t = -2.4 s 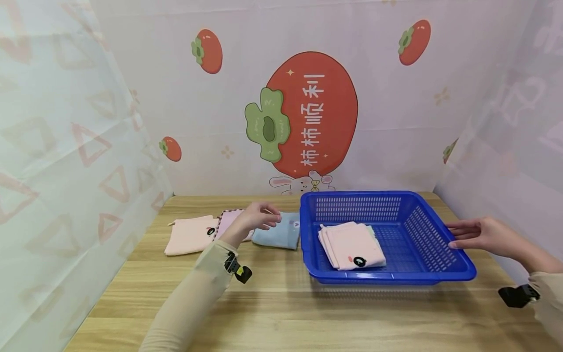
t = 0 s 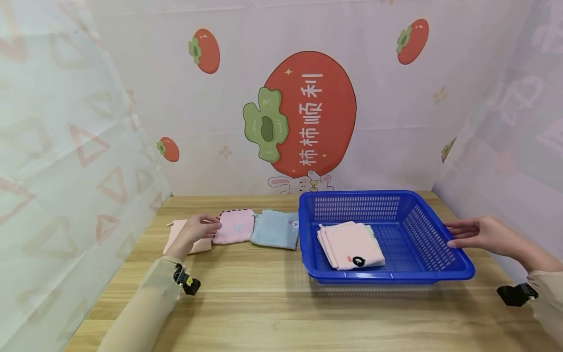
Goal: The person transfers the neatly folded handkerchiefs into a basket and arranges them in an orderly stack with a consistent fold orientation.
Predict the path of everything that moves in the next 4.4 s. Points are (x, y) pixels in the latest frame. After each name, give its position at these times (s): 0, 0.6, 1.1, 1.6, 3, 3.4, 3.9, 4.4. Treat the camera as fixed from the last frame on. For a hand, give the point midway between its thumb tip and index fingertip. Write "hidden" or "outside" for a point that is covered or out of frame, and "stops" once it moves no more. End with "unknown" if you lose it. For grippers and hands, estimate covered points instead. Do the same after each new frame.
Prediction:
left hand: (218, 225) (206, 226) (197, 229) (187, 230) (172, 237) (171, 239) stops

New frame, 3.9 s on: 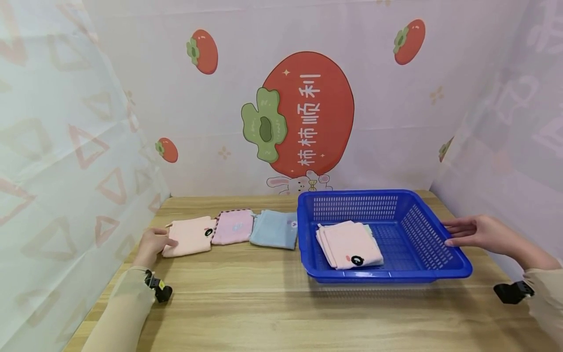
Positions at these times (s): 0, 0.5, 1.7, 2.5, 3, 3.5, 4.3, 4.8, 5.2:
pale pink folded handkerchief with black emblem: (188, 237) (187, 236) (188, 237) (188, 236) (189, 235) (188, 235) (185, 234) (181, 232) (177, 232)
left hand: (168, 240) (170, 242) (168, 241) (170, 237) (169, 235) (167, 235) (165, 231) (163, 227) (163, 226)

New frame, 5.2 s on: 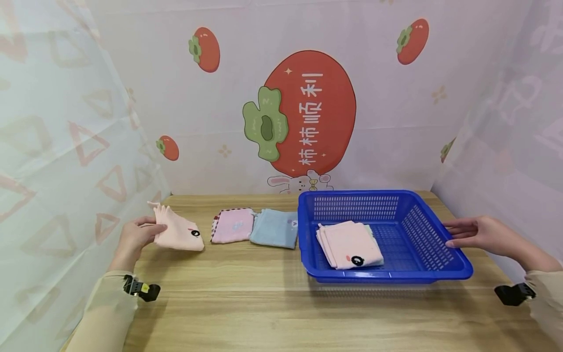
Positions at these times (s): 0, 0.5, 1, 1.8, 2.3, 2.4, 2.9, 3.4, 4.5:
pale pink folded handkerchief with black emblem: (178, 231) (177, 228) (180, 226) (186, 223) (191, 220) (192, 219) (201, 216) (208, 214) (231, 209)
left hand: (163, 224) (162, 222) (164, 219) (170, 216) (177, 213) (178, 213) (188, 209) (194, 206) (218, 202)

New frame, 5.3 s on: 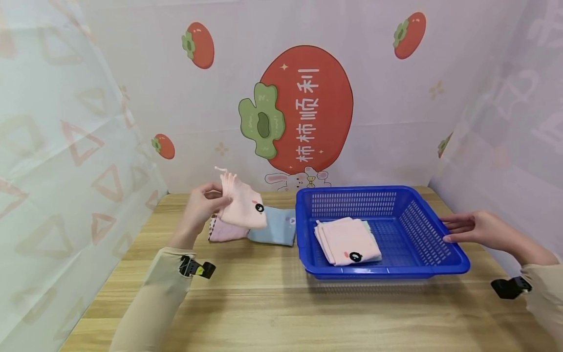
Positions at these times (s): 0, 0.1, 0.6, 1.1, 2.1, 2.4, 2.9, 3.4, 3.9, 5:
pale pink folded handkerchief with black emblem: (240, 204) (242, 204) (253, 200) (261, 198) (278, 196) (283, 196) (292, 196) (300, 197) (307, 198) (329, 201)
left hand: (229, 197) (230, 197) (241, 193) (248, 191) (264, 188) (270, 188) (278, 187) (284, 190) (293, 190) (316, 191)

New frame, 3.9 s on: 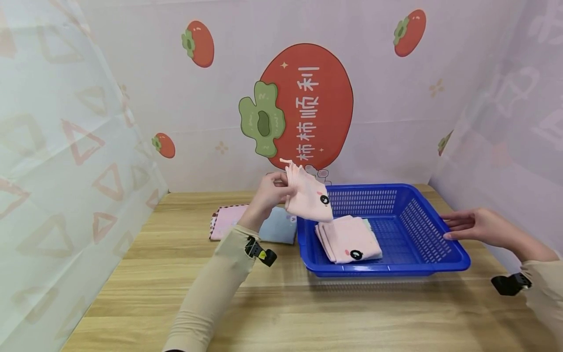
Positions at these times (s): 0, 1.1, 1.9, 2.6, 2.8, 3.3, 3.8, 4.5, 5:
pale pink folded handkerchief with black emblem: (308, 197) (329, 199) (341, 205) (351, 213) (354, 216) (361, 222) (363, 226) (360, 228) (360, 230)
left hand: (293, 188) (317, 189) (331, 195) (343, 202) (345, 203) (355, 204) (359, 212) (351, 217) (348, 218)

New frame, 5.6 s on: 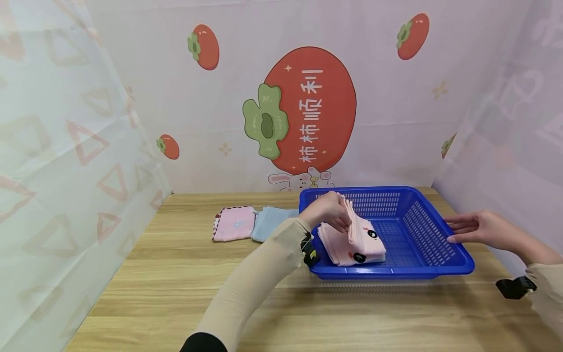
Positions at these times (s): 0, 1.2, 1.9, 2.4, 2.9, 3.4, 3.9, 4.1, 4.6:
pale pink folded handkerchief with black emblem: (362, 234) (350, 238) stops
left hand: (351, 224) (343, 219) (336, 216) (327, 213) (319, 211) (311, 211) (302, 210) (298, 211) (286, 214)

